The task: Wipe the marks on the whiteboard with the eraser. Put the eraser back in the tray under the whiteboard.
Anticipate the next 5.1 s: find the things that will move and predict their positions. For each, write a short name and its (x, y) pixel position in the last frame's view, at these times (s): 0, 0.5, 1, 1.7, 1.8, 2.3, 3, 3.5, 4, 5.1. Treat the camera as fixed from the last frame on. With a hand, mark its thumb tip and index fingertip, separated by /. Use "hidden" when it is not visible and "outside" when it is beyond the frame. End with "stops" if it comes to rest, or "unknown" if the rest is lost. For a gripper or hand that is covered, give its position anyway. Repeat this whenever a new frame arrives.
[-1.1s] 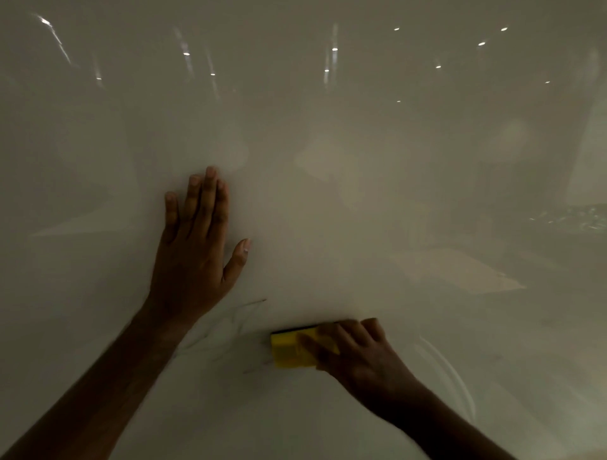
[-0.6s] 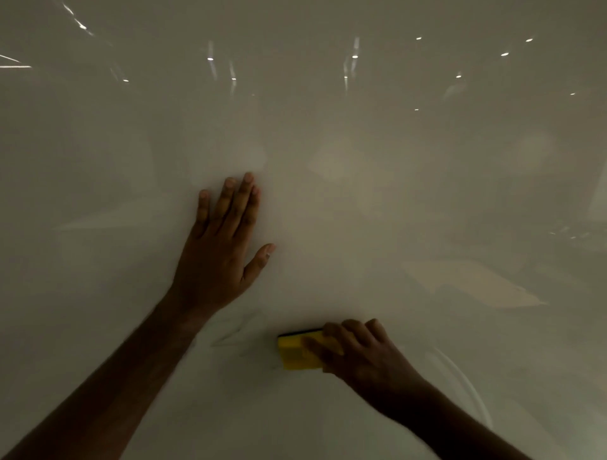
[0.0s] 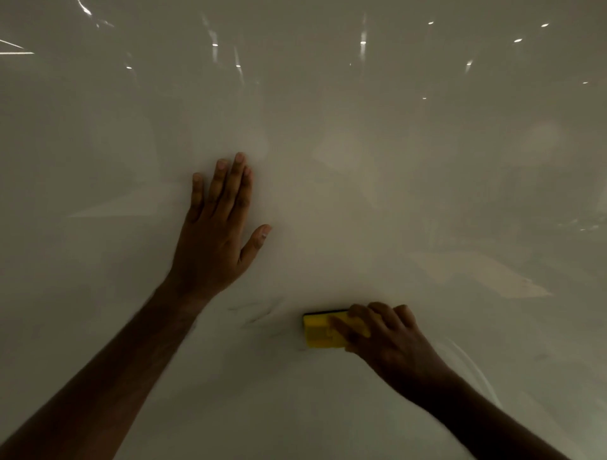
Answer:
yellow whiteboard eraser: (342, 328) (353, 342) (318, 345) (294, 289) (263, 271) (258, 248) (263, 156) (261, 290) (344, 307) outside
left hand: (265, 218)/(241, 166) (264, 220)/(241, 167) (250, 223)/(225, 170) (220, 224)/(200, 173) (218, 224)/(200, 173) (190, 221)/(165, 171) (172, 223)/(142, 175) (161, 222)/(136, 174) (234, 255)/(215, 210) outside/(452, 434)
right hand: (348, 342)/(335, 313) (366, 350)/(345, 330) (332, 357)/(309, 336) (294, 300)/(286, 270) (271, 282)/(265, 249) (261, 262)/(258, 226) (267, 176)/(281, 129) (275, 299)/(259, 273) (365, 304)/(342, 287) outside

